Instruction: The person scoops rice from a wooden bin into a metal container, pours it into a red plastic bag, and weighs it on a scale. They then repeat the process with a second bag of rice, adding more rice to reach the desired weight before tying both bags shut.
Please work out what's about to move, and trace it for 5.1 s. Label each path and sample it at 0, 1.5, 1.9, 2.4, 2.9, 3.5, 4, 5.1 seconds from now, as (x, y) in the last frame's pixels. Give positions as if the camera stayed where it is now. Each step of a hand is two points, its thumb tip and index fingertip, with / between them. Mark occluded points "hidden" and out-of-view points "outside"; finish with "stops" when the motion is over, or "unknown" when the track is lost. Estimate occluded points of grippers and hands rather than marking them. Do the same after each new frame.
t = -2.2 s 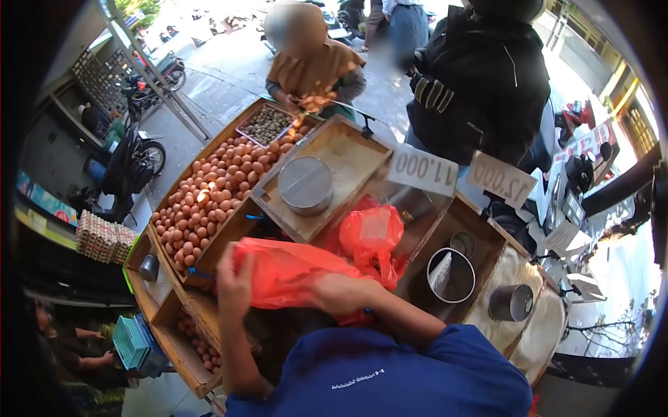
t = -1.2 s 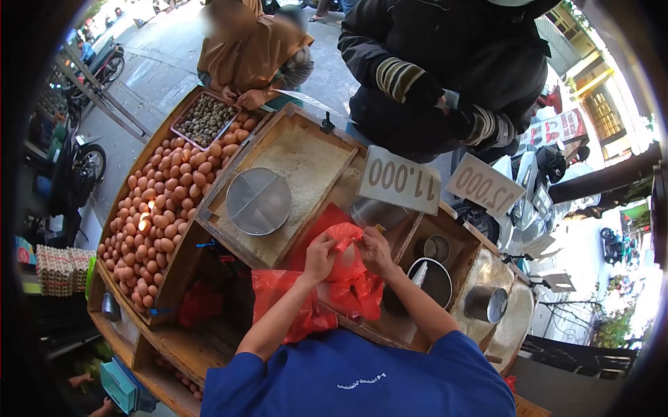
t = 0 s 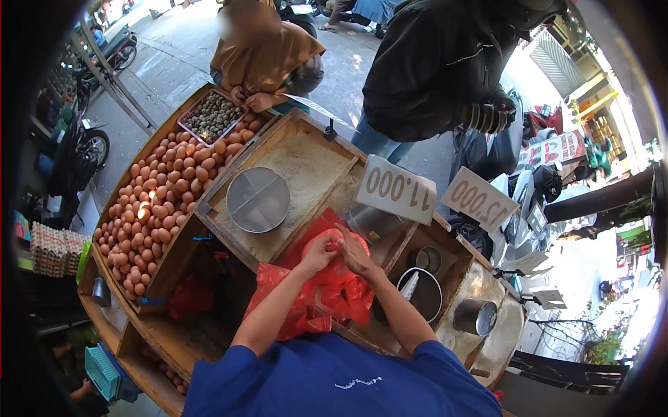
large red plastic carrier bag: (284, 302) (289, 298) (286, 299) (288, 297) (289, 298) (297, 297) (273, 297) (320, 271)
red plastic bag filled with rice: (334, 263) (337, 262) (335, 260) (335, 260) (339, 263) (336, 263) (329, 259) (382, 276)
left hand: (341, 250)/(340, 242) (338, 246)/(339, 244) (330, 245)/(333, 241) (327, 244)/(330, 241) (332, 250)/(335, 242) (341, 250)/(342, 249) (293, 250)/(290, 240) (395, 214)/(385, 210)
right hand: (337, 240)/(337, 226) (351, 258)/(350, 251) (348, 253)/(350, 251) (344, 258)/(349, 252) (348, 253)/(351, 255) (341, 254)/(344, 250) (333, 252)/(344, 257) (435, 272)/(431, 286)

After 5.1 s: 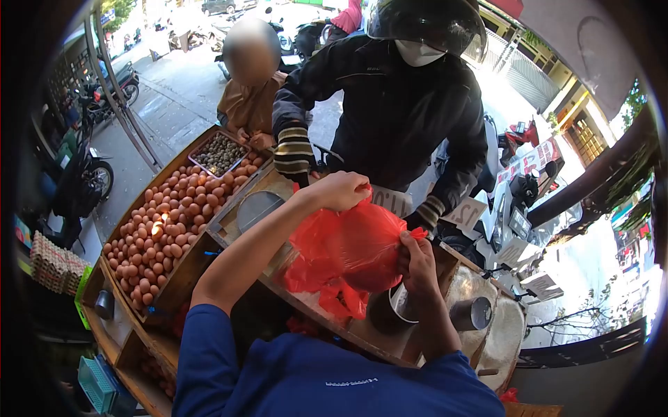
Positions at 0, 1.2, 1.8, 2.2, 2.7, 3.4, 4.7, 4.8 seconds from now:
large red plastic carrier bag: (318, 245) (313, 244) (337, 221) (331, 229) (323, 229) (321, 247) (324, 258) (325, 257)
red plastic bag filled with rice: (367, 248) (350, 222) (347, 232) hidden hidden hidden hidden hidden
left hand: (369, 194)/(363, 196) (320, 214)/(327, 191) (319, 260)/(315, 252) (315, 249)/(316, 242) (303, 265)/(305, 256) (296, 280)/(299, 276) (316, 237)/(324, 242) (322, 239)/(328, 244)
right hand: (405, 232)/(404, 243) (384, 202)/(380, 213) (376, 199)/(370, 204) (350, 227)/(343, 227) (332, 245)/(328, 249) (351, 243)/(362, 244) (371, 276)/(371, 273) (371, 291)/(380, 290)

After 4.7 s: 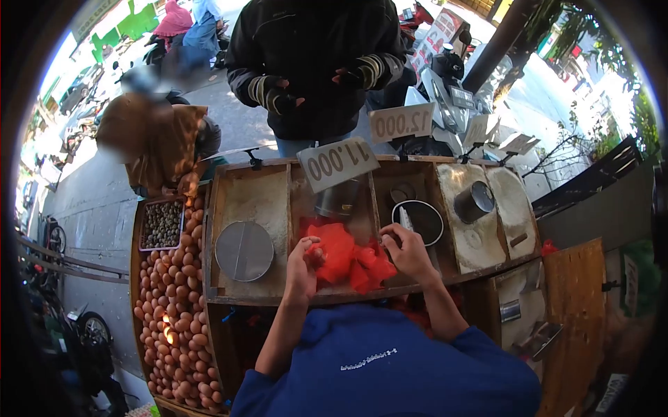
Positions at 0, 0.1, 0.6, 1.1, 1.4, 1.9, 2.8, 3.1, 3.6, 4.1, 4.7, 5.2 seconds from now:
large red plastic carrier bag: (330, 253) (330, 252) (312, 254) outside outside outside outside outside outside outside outside outside
small knotted red plastic bag: (371, 267) (371, 267) (358, 266) (356, 273) (346, 258) outside outside outside outside outside outside hidden
left hand: (308, 240)/(318, 239) (315, 239)/(324, 238) (262, 292)/(280, 277) outside outside outside outside outside outside outside outside outside
right hand: (384, 240)/(381, 236) (390, 250)/(396, 242) (370, 265)/(369, 247) (357, 271)/(352, 267) (339, 250)/(330, 249) outside outside outside outside outside outside unknown

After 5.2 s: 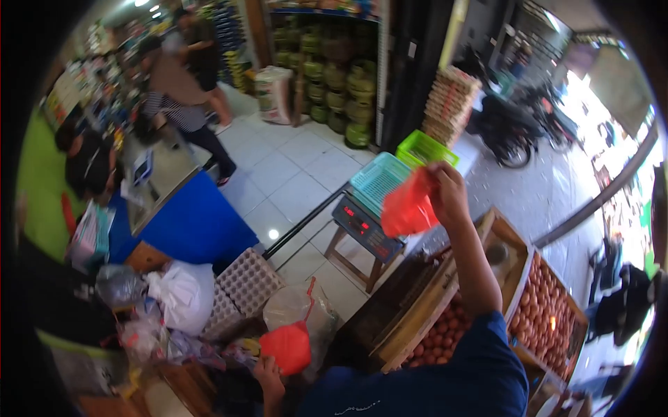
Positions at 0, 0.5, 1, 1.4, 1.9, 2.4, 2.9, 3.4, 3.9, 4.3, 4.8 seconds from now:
large red plastic carrier bag: (285, 347) (285, 332) (325, 350) (316, 358) (294, 360) (302, 354) (304, 355) (300, 355) (303, 358) (303, 362) (298, 343)
small knotted red plastic bag: (409, 206) (335, 330) (299, 360) (289, 375) (267, 381) (266, 380) (276, 378) (274, 380) (275, 381) (263, 379) (241, 351)
left hand: (273, 358)/(272, 359) (318, 360)/(286, 316) (325, 368)/(313, 345) (320, 372)/(308, 356) (296, 365)/(284, 355) (295, 377)/(285, 371) (301, 376)/(293, 371) (299, 379)/(292, 375) (298, 378)/(292, 374) (291, 378)/(286, 373) (273, 355)/(269, 348)
right hand: (435, 169)/(431, 166) (343, 297)/(336, 294) (308, 323)/(302, 315) (380, 256)/(381, 240) (317, 217)/(326, 246) (299, 254)/(297, 241) (385, 255)/(381, 242) (377, 248)/(379, 236) (371, 256)/(368, 240) (365, 270)/(371, 239) (335, 274)/(330, 262)

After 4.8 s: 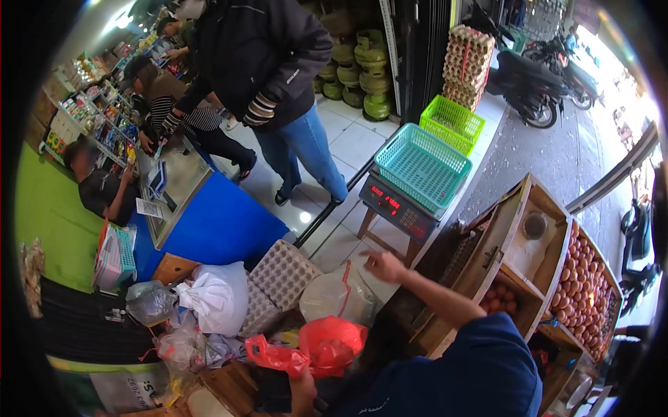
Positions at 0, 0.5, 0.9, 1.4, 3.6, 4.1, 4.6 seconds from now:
large red plastic carrier bag: (333, 344) (319, 357) (342, 369) outside (303, 410) hidden hidden
small knotted red plastic bag: (276, 355) (335, 339) (388, 328) (470, 282) hidden hidden hidden
left hand: (308, 360)/(303, 352) (349, 338)/(344, 329) (383, 361)/(373, 338) unknown
right hand: (368, 266)/(362, 253) (348, 359)/(344, 330) (405, 328)/(401, 308) (461, 299)/(472, 277) (491, 301)/(491, 293) unknown

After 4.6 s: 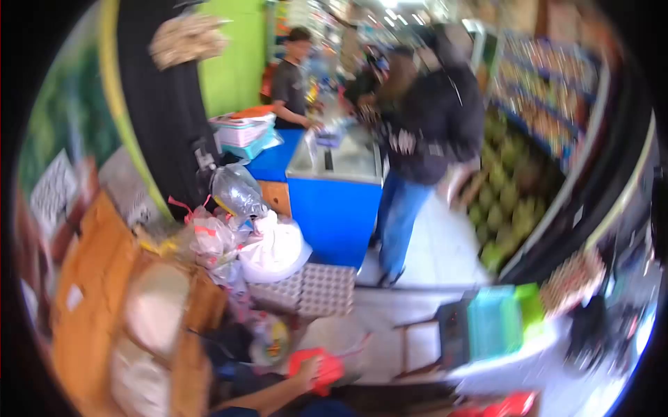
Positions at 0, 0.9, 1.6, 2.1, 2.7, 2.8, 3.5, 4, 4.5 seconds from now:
large red plastic carrier bag: hidden (511, 361) (550, 328) (581, 309) (583, 313) (580, 316) (556, 322) (538, 335) (524, 366)
small knotted red plastic bag: hidden (511, 336) (499, 343) stops

